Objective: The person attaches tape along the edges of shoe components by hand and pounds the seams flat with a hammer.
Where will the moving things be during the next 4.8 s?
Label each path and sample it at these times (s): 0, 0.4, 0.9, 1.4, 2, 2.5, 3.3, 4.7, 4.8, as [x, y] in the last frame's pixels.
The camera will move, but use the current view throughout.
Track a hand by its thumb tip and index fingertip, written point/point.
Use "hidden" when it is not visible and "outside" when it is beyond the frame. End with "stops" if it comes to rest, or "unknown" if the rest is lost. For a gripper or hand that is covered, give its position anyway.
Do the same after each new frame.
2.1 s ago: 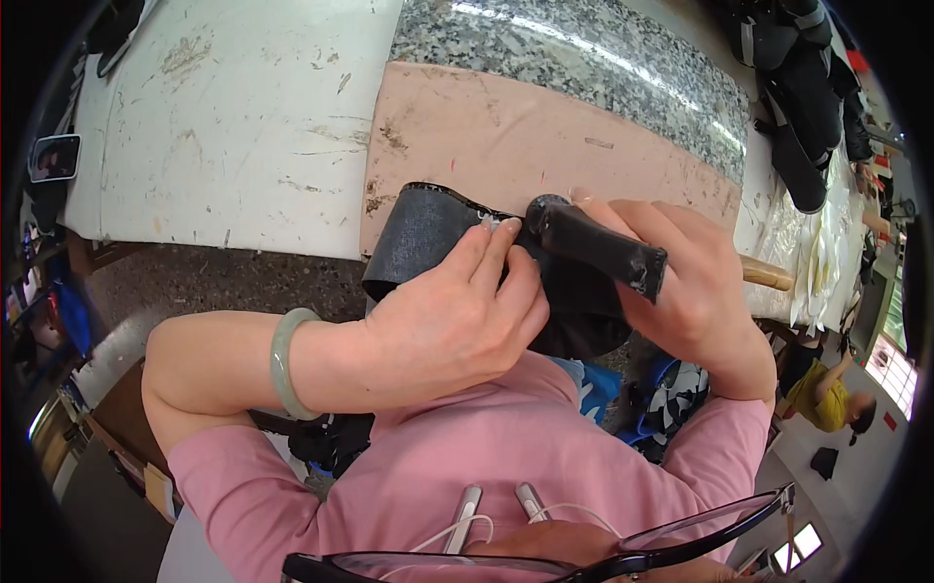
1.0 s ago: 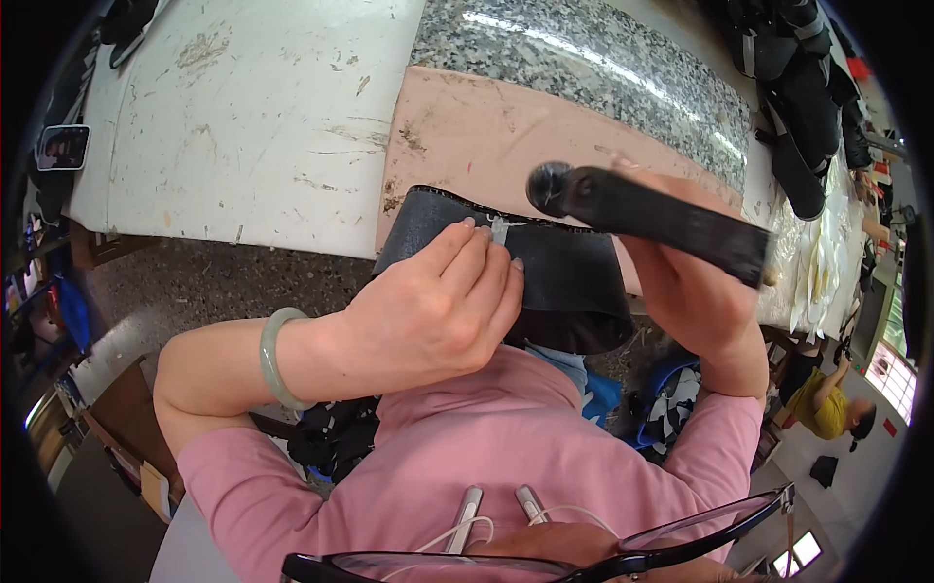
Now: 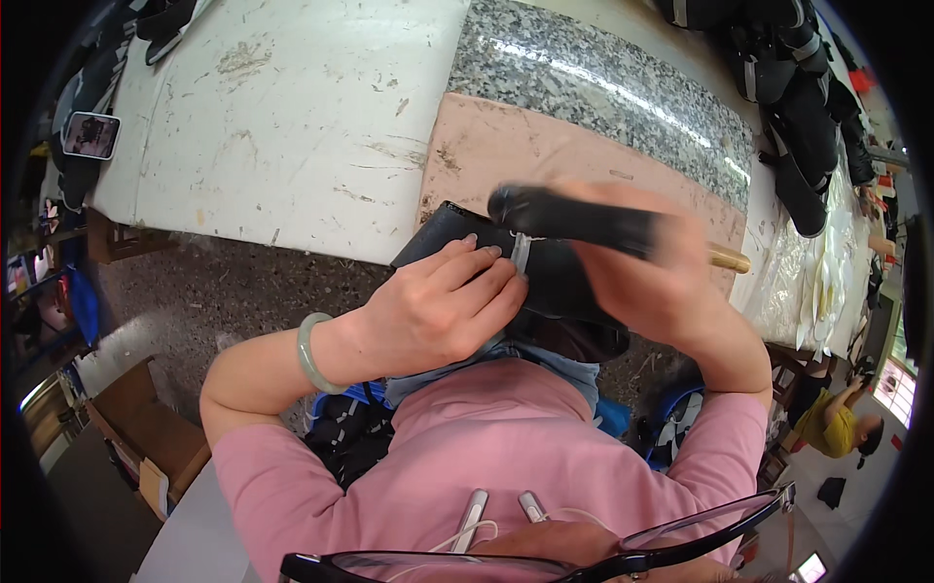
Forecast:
wooden-handled hammer: [613, 229] [611, 194] [675, 196] stops
black shoe upper with grey tape: [518, 270] [536, 266] [567, 357] [479, 395] hidden hidden hidden hidden hidden
black shoe upper with grey tape and strap: hidden hidden outside outside outside outside [439, 75] [153, 287] [140, 316]
black shoe upper with grey toe: hidden hidden outside outside outside outside [432, 1] [159, 305] [260, 421]
black shoe upper with glossy lining: hidden hidden outside outside outside outside [230, 30] stops
left hand: [493, 300]/[514, 281] [489, 299]/[509, 280] [529, 422]/[539, 424] [449, 419]/[450, 433] [304, 237]/[283, 216] [191, 24]/outside [467, 213]/[469, 164] [167, 320]/[250, 204] [144, 298]/[202, 203]
right hand: [587, 234]/[572, 216] [594, 216]/[593, 199] [591, 299]/[562, 289] [532, 357]/[492, 313] unknown

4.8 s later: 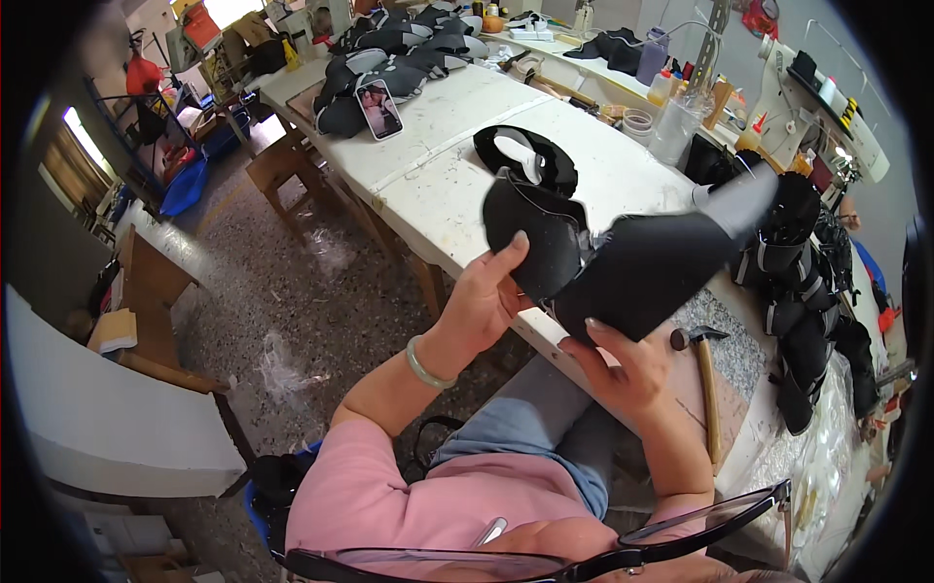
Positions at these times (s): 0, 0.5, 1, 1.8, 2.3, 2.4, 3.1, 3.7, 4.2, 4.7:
black shoe upper with grey tape and strap: [534, 236] [543, 298] [392, 291] [517, 360] [501, 367] [507, 371] [514, 400] [517, 436] stops
black shoe upper with grey toe: [657, 265] [678, 284] [720, 272] [639, 202] stops
left hand: [503, 234]/[549, 236] [534, 315]/[555, 290] [406, 315]/[406, 289] [520, 407]/[530, 370] [523, 393]/[527, 366] [528, 399]/[532, 370] [512, 405]/[525, 373] [488, 459]/[492, 449] [485, 481]/[492, 465] [485, 474]/[486, 464]
right hand: [570, 344]/[584, 319] [704, 310]/[714, 271] [731, 251]/[748, 200] [539, 389]/[552, 324] [534, 409]/[544, 356] [538, 411]/[551, 358] [544, 427]/[544, 416] [504, 470]/[511, 437] [508, 471]/[512, 464] [504, 472]/[508, 467]

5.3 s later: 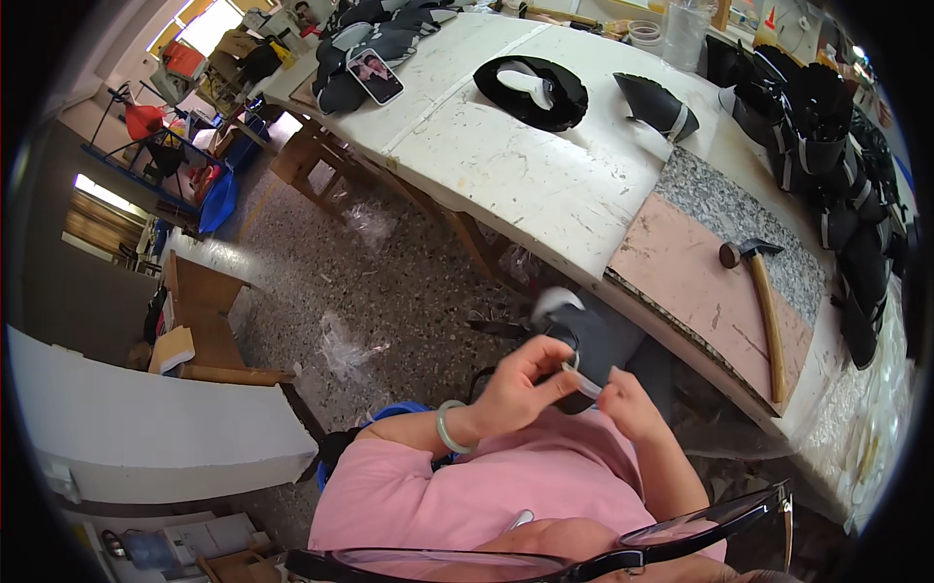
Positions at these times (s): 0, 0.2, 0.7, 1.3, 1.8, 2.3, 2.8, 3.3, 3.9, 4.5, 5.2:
black shoe upper with grey tape and strap: [581, 347] [582, 343] [572, 348] [564, 350] [551, 355] [549, 357] [568, 355] [563, 368] stops
left hand: [571, 380]/[569, 354] [567, 408]/[567, 363] [526, 380]/[531, 366] [518, 375]/[518, 371] [520, 377]/[515, 375] [515, 340]/[514, 345] [539, 353]/[540, 351] [523, 362]/[531, 354] [519, 379]/[527, 372] [520, 386]/[522, 384] [514, 381]/[523, 379]
right hand: [587, 388]/[585, 377] [585, 381]/[579, 358] [549, 393]/[545, 379] [542, 388]/[536, 381] [544, 385]/[530, 384] [544, 367]/[530, 386] [558, 374]/[551, 363] [554, 371]/[554, 361] [549, 384]/[554, 363] [546, 386]/[550, 370] [554, 381]/[544, 372]

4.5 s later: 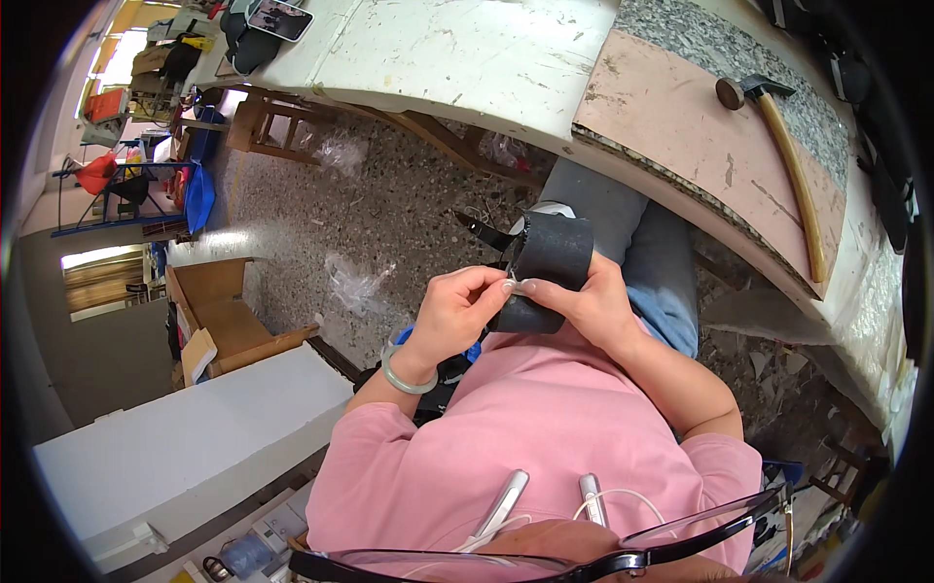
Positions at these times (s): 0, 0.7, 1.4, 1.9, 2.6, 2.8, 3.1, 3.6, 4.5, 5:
black shoe upper with grey tape and strap: [547, 267] [545, 264] [541, 268] [539, 271] [535, 271] [537, 277] [511, 268] [509, 350] [573, 336] [573, 347]
left hand: [506, 290]/[509, 286] [493, 287]/[505, 282] [490, 268]/[501, 257] [499, 276]/[501, 269] [501, 263]/[508, 259] [510, 261]/[517, 258] [483, 256]/[485, 250] [513, 324]/[514, 315] [552, 303]/[554, 305] [558, 305]/[556, 308]
right hand: [532, 286]/[535, 265] [539, 279]/[527, 269] [530, 290]/[521, 275] [528, 297]/[518, 284] [525, 297]/[515, 276] [529, 297]/[523, 281] [547, 334]/[548, 312] [534, 343]/[541, 322] [598, 327]/[597, 309] [600, 305]/[598, 322]

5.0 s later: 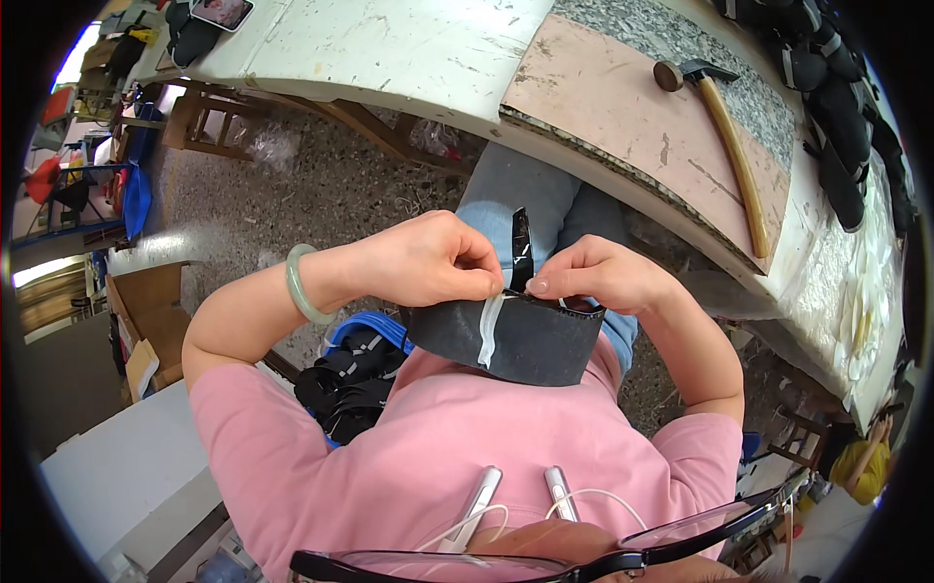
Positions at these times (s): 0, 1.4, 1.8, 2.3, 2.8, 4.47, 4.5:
wooden-handled hammer: [727, 134] [727, 134] [727, 134] [727, 134] [727, 134] [698, 160] [699, 160]
black shoe upper with grey tape and strap: [506, 332] [507, 332] [524, 321] [596, 185] [647, 173] [614, 145] [615, 143]
left hand: [488, 290]/[486, 294] [496, 295]/[493, 291] [539, 279]/[533, 272] [588, 138]/[580, 137] [594, 160]/[613, 134] [579, 182]/[602, 150] [577, 181]/[601, 150]
right hand: [532, 288]/[531, 306] [534, 315]/[538, 303] [565, 292]/[565, 286] [638, 172]/[637, 170] [639, 145]/[649, 137] [694, 152]/[683, 108] [692, 156]/[681, 112]

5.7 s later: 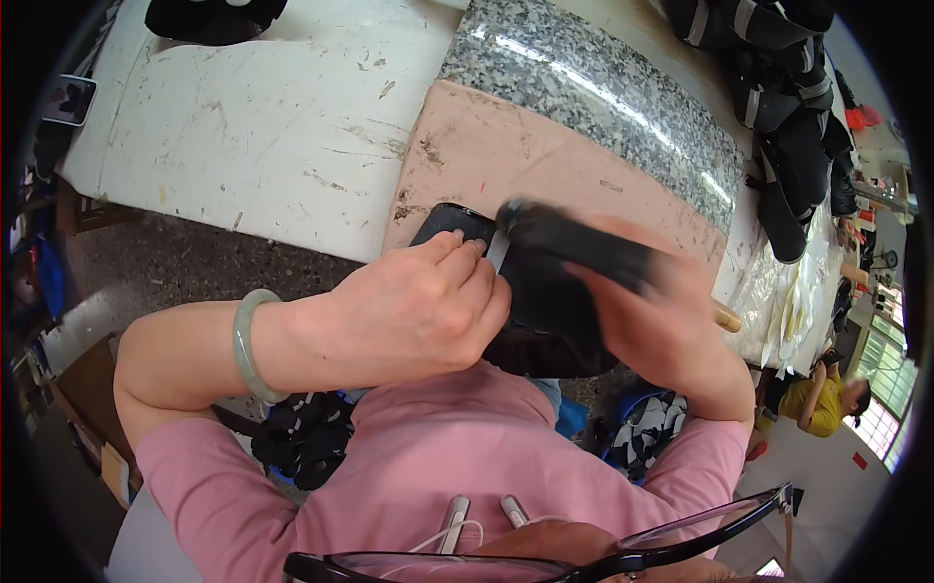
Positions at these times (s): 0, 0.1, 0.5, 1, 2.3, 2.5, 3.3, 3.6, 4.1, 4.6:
wooden-handled hammer: [606, 258] [606, 238] [612, 244] [627, 169] [658, 216] stops
black shoe upper with grey toe: outside outside outside outside outside outside [513, 330] [508, 343] [493, 359] [485, 363]
left hand: [455, 313]/[474, 282] [455, 312]/[475, 281] [457, 316]/[475, 283] [454, 304]/[474, 279] outside outside [461, 447]/[469, 406] [464, 456]/[469, 427] [470, 468]/[467, 423] [470, 449]/[475, 408]
right hand: [609, 272]/[580, 221] [609, 272]/[572, 215] [590, 259]/[562, 194] [626, 209]/[629, 175] unknown

